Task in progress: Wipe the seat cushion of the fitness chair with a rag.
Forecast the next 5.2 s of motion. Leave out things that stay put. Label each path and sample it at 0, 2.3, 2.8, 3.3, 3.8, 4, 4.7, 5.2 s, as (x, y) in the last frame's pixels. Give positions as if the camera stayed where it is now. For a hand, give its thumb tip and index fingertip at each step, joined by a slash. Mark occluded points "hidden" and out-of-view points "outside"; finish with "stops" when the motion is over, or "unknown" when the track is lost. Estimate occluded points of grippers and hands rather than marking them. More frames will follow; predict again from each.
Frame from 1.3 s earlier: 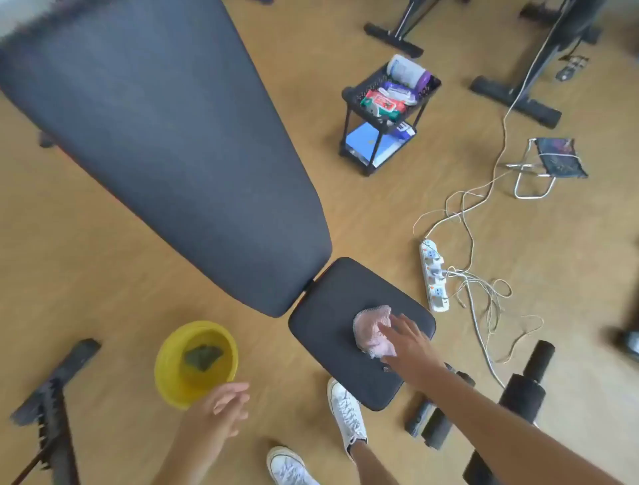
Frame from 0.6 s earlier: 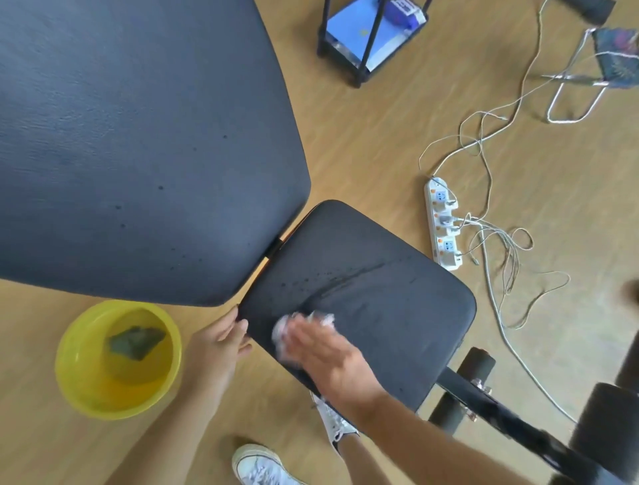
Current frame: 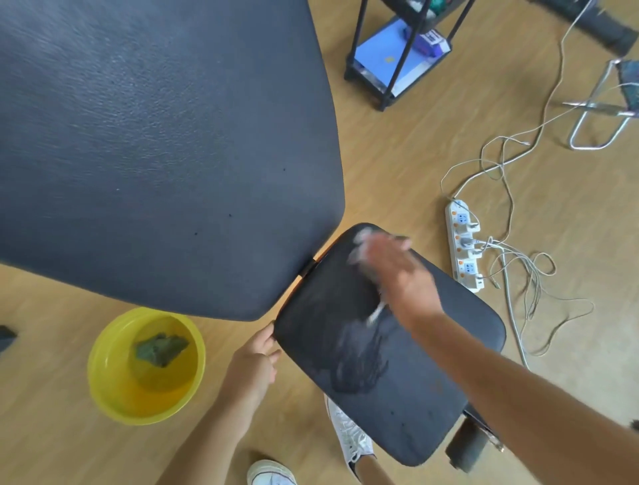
pink mesh rag: (374, 256) (360, 411) (302, 355) (323, 370) (331, 402) (404, 308) (478, 350) (414, 282)
left hand: (260, 369)/(271, 328) (270, 347)/(270, 306) (268, 345)/(272, 305) (266, 344)/(271, 305) (267, 348)/(269, 302) (267, 352)/(273, 306) (258, 356)/(270, 305) (304, 328)/(271, 312)
right hand: (383, 263)/(361, 245) (371, 415)/(345, 418) (307, 360)/(286, 355) (333, 381)/(311, 377) (338, 419)/(319, 410) (409, 310)/(393, 297) (484, 354)/(465, 339) (426, 266)/(413, 255)

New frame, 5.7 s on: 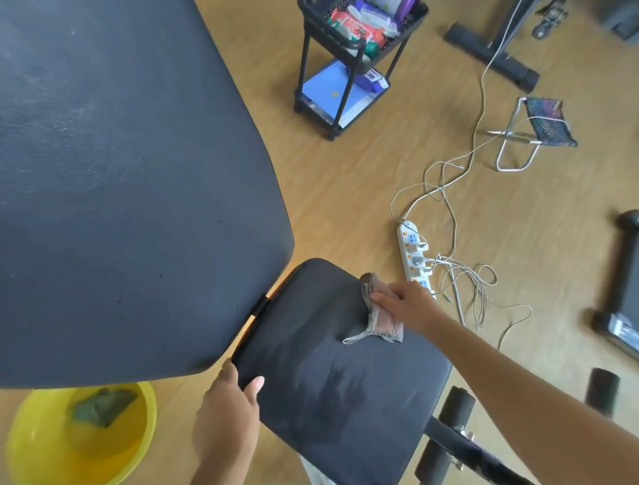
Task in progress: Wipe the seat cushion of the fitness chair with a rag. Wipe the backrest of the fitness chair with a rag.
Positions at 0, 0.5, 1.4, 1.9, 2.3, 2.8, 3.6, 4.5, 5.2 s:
pink mesh rag: (380, 312) (421, 339) (434, 353) (438, 375) outside (248, 389) (347, 479) outside outside
left hand: (258, 369)/(227, 355) (254, 377)/(224, 363) (254, 369)/(223, 373) (255, 371)/(229, 378) (258, 373)/(233, 379) (226, 389)/(232, 378) (239, 375)/(227, 365) outside outside
right hand: (374, 295)/(398, 309) (413, 322)/(428, 334) (445, 336)/(446, 354) (447, 355)/(449, 379) (371, 483)/outside (259, 388)/(244, 404) (352, 460)/(338, 481) outside outside

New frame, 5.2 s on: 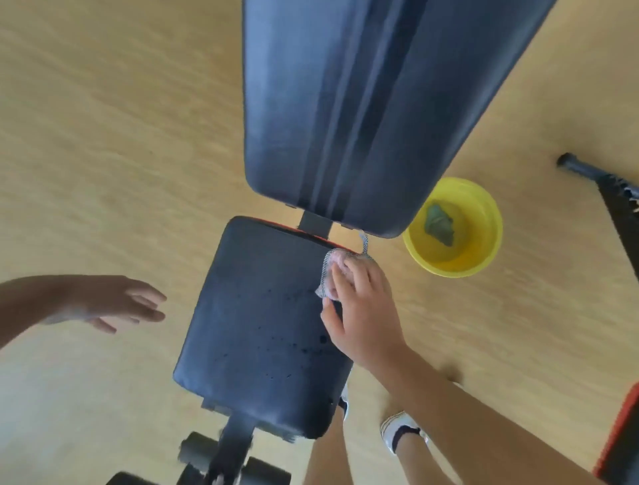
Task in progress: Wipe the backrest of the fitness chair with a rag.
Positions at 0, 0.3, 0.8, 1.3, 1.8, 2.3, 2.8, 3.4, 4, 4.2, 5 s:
pink mesh rag: (335, 273) (272, 346) (281, 382) (277, 401) (241, 406) (224, 397) (211, 400) (205, 252) (166, 364) (216, 312) (298, 398)
left hand: (163, 318)/(166, 301) (180, 343)/(197, 305) (192, 347)/(188, 319) (191, 362)/(184, 346) (190, 359)/(179, 348) (188, 360)/(182, 344) (191, 362)/(189, 344) (149, 379)/(177, 355) (136, 382)/(162, 357) (152, 368)/(176, 354) (185, 374)/(182, 361)
right hand: (338, 295)/(338, 269) (278, 352)/(258, 347) (282, 396)/(273, 390) (272, 420)/(267, 413) (241, 427)/(232, 429) (225, 418)/(219, 414) (219, 413)/(217, 417) (208, 263)/(199, 265) (169, 376)/(165, 380) (228, 319)/(210, 316) (302, 407)/(297, 417)

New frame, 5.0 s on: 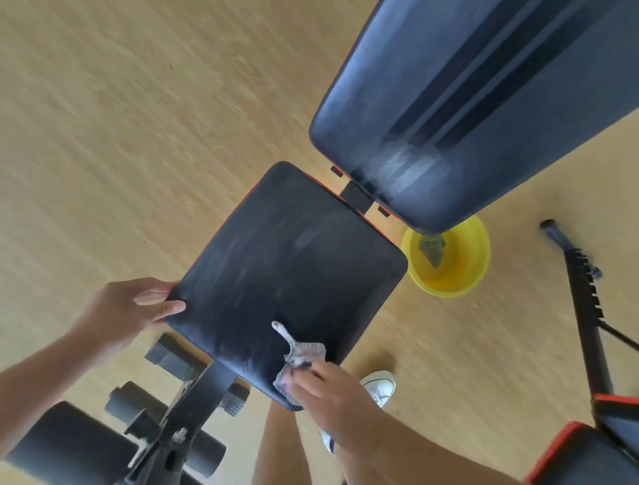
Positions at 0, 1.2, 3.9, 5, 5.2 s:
pink mesh rag: (300, 365) (180, 239) (401, 269) (279, 402) (254, 430)
right hand: (303, 374)/(293, 383) (204, 243)/(183, 251) (408, 268)/(396, 277) unknown

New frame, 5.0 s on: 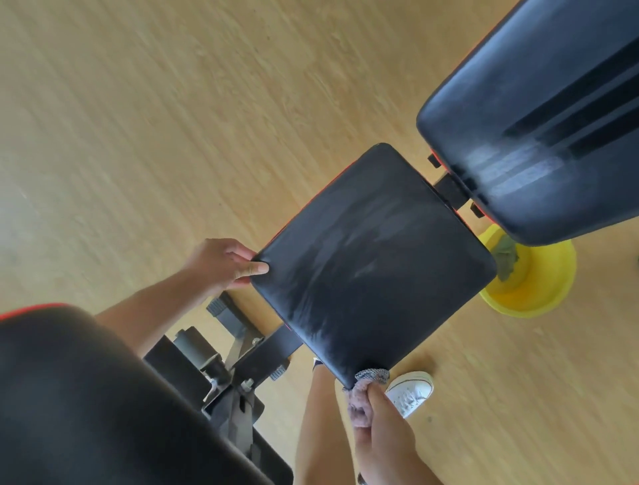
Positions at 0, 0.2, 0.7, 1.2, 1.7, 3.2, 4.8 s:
pink mesh rag: (343, 379) (316, 398) (289, 332) (321, 367) (311, 353) (392, 359) (276, 317)

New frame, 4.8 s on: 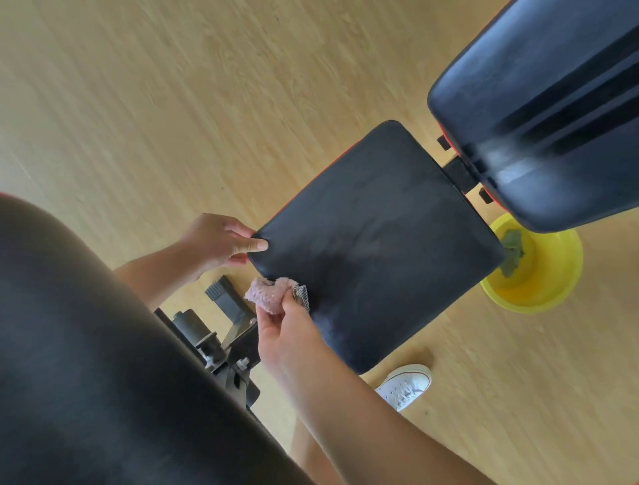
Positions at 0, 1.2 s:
pink mesh rag: (276, 295) (385, 349)
right hand: (276, 289)/(270, 289) (398, 318)/(398, 342)

